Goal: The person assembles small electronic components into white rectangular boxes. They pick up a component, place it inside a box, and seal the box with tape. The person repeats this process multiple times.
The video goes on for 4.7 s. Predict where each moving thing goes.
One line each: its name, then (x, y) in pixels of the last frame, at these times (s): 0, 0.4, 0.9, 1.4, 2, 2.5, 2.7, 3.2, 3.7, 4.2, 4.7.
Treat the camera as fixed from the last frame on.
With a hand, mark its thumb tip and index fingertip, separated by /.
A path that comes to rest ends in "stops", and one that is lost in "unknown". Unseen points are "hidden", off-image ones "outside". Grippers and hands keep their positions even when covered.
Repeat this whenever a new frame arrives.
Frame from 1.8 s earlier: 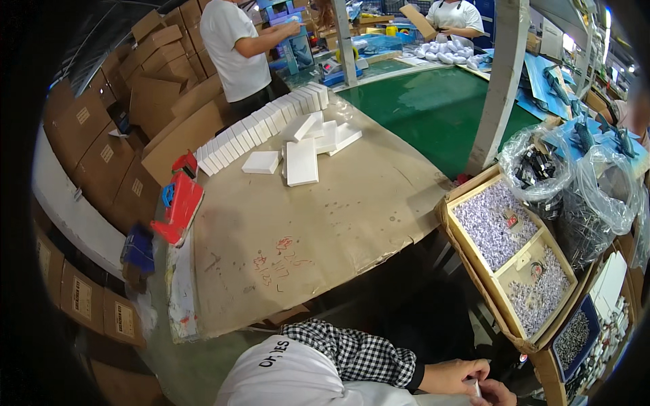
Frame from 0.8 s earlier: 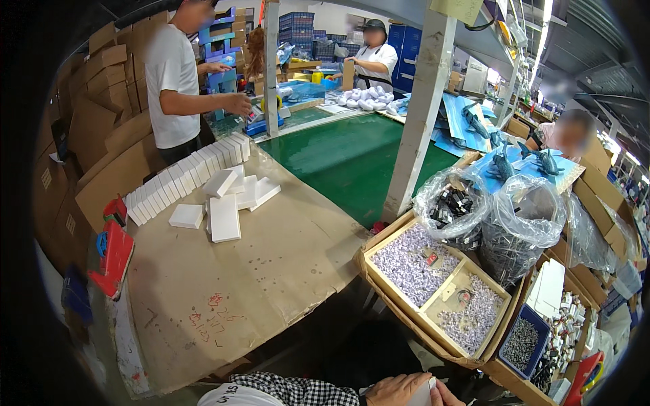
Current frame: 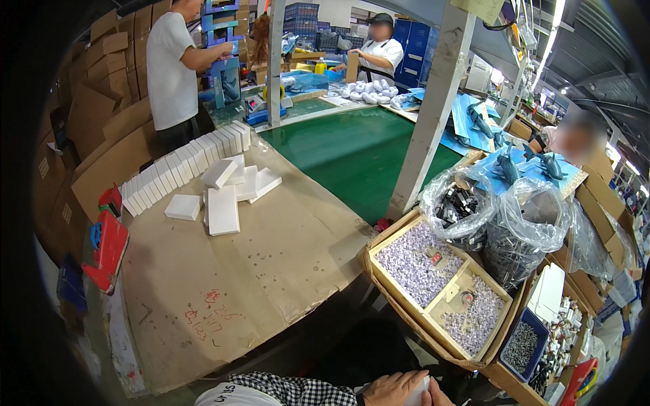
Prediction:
small white cardboard box: (416, 394) (418, 398) (419, 400) (415, 397) outside outside outside outside outside outside outside
left hand: (421, 405)/(426, 373) outside/(429, 377) outside/(428, 378) (421, 402)/(427, 376) (402, 397)/(409, 381) (402, 395)/(410, 381) (407, 398)/(417, 386) (403, 400)/(411, 391) (408, 403)/(418, 390) stops
right hand: (429, 394)/(433, 380) (432, 394)/(432, 388) (433, 393)/(435, 387) (426, 396)/(431, 383) (418, 402)/(428, 390) (418, 404)/(431, 391) (418, 405)/(428, 395) outside/(424, 402) outside/(447, 402) unknown

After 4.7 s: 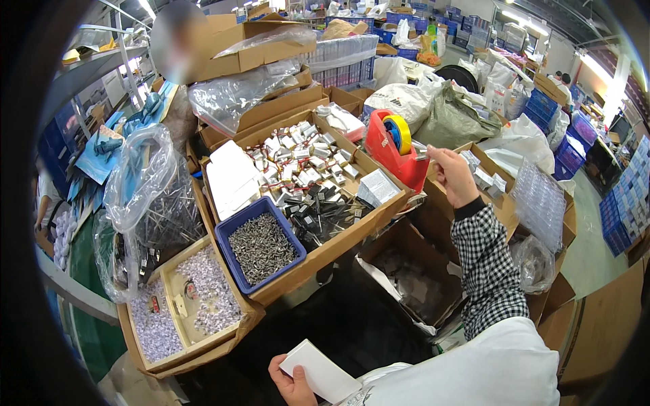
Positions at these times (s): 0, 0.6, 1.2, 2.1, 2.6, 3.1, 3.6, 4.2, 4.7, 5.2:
small white cardboard box: (320, 373) (316, 374) (308, 364) (300, 384) (300, 384) (301, 383) (307, 377) (318, 382) (312, 362) (328, 359)
strip of clear tape: (419, 148) (425, 162) (381, 239) (286, 371) (287, 372) (289, 370) hidden hidden hidden hidden
left hand: (300, 367)/(285, 354) (296, 369)/(280, 356) (299, 363)/(279, 353) (299, 381)/(277, 375) (301, 380)/(271, 373) (304, 381)/(278, 368) (309, 376)/(285, 364) (292, 370)/(287, 360) (277, 354)/(270, 343) (347, 380)/(316, 342)
right hand: (430, 147)/(426, 154) (438, 162)/(428, 164) (436, 164)/(428, 155) (289, 367)/(277, 350) (293, 365)/(283, 350) (292, 366)/(287, 354) (296, 360)/(292, 354) (306, 362)/(301, 352) (336, 356)/(328, 350) (398, 300)/(396, 307)

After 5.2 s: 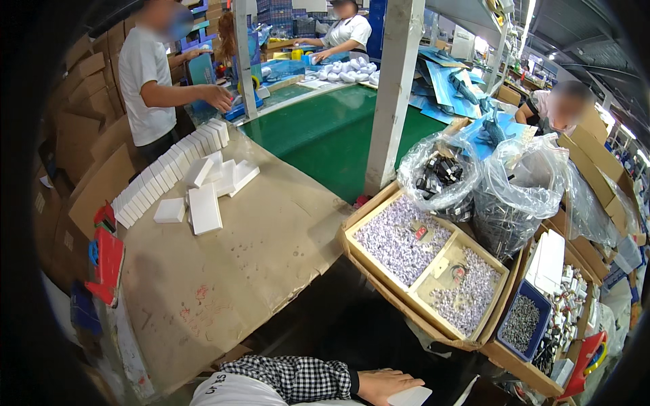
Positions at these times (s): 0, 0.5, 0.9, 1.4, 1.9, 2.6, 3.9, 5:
small white cardboard box: (410, 398) (417, 385) (420, 382) (399, 394) (397, 394) (395, 387) (396, 380) (385, 379)
folded paper leaflet: hidden hidden hidden hidden hidden (569, 366) (572, 320) hidden
left hand: outside/(422, 383) (419, 392)/(435, 374) (418, 392)/(438, 372) (405, 378)/(424, 389) (407, 376)/(414, 392) (399, 364)/(416, 378) (391, 361)/(415, 372) (385, 356)/(409, 371)
right hand: outside outside outside (442, 393)/(445, 385) (420, 396)/(423, 391) (558, 380)/(562, 374) (581, 322)/(581, 316) (574, 305)/(577, 303)

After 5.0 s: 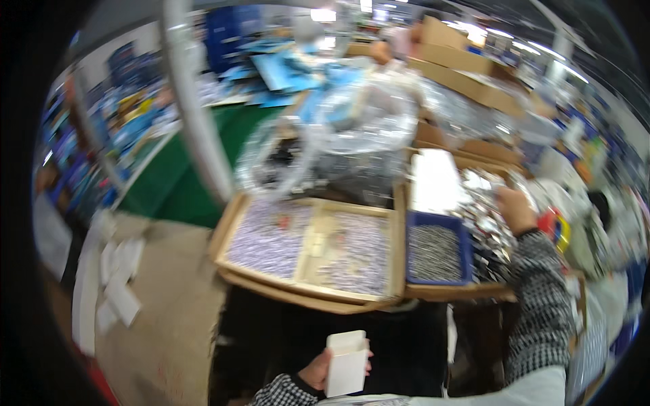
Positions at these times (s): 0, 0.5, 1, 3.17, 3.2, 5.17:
small white cardboard box: (346, 364) (351, 365) (341, 362) (369, 374) (369, 374) (344, 360)
left hand: (326, 347)/(366, 345) (347, 345)/(373, 346) (325, 344)/(367, 343) (352, 358)/(390, 357) (353, 358)/(390, 356) (321, 371)/(363, 328)
right hand: (497, 202)/(499, 199) (475, 219)/(482, 214) (508, 192)/(506, 188) (506, 256)/(503, 252) (506, 254)/(503, 251) (379, 348)/(376, 337)

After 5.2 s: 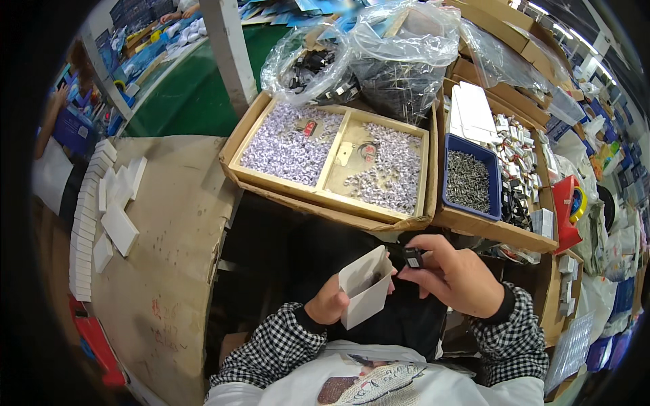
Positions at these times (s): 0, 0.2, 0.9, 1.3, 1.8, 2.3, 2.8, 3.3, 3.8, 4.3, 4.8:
small white cardboard box: (365, 288) (367, 294) (375, 293) (381, 294) (380, 296) (378, 297) (367, 296) (373, 309) (333, 275) (335, 264) (334, 250)
black USB charging cable: (413, 258) (407, 284) (388, 284) (408, 275) (394, 292) hidden hidden hidden hidden hidden hidden
left hand: (341, 299)/(384, 254) (340, 299)/(393, 262) (354, 307)/(396, 259) (376, 337)/(388, 252) (379, 342)/(386, 256) (369, 339)/(382, 257) (334, 282)/(385, 265) (349, 289)/(392, 290) (306, 322)/(351, 245) (310, 303)/(350, 235) (310, 279)/(350, 221)
right hand: (407, 276)/(404, 263) (426, 285)/(409, 265) (414, 262)/(413, 249) (428, 272)/(431, 266) (406, 290)/(405, 283) (401, 288)/(401, 275) (410, 285)/(412, 265) (437, 269)/(437, 259) (459, 176)/(458, 166) (478, 174)/(476, 168) (360, 244)/(352, 229)

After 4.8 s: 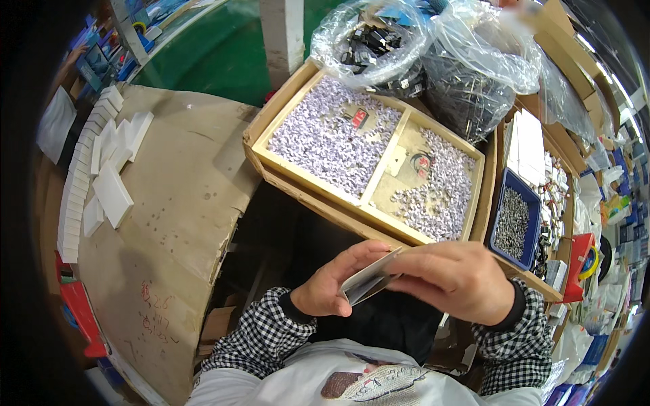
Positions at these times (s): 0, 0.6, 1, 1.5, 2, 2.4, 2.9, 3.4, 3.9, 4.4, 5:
small white cardboard box: (370, 278) (351, 277) (345, 276) (349, 281) (370, 295) (396, 320) (394, 327) (391, 327) (394, 335) (403, 342) (404, 349)
left hand: (342, 314)/(388, 242) (317, 293)/(373, 241) (311, 291)/(367, 240) (318, 296)/(369, 244) (346, 310)/(389, 249) (373, 306)/(408, 286) (379, 320)/(384, 301) (380, 312)/(384, 306) (388, 318)/(397, 310) (401, 335)/(409, 309) (399, 349)/(416, 322)
right hand: (404, 282)/(402, 267) (378, 135)/(375, 129) (408, 129)/(405, 121) (440, 193)/(437, 187) (411, 280)/(407, 265) (421, 311)/(430, 287) (412, 325)/(417, 310) (412, 315)/(413, 299) (415, 327)/(413, 321) (419, 335)/(416, 320) (420, 339)/(420, 330)

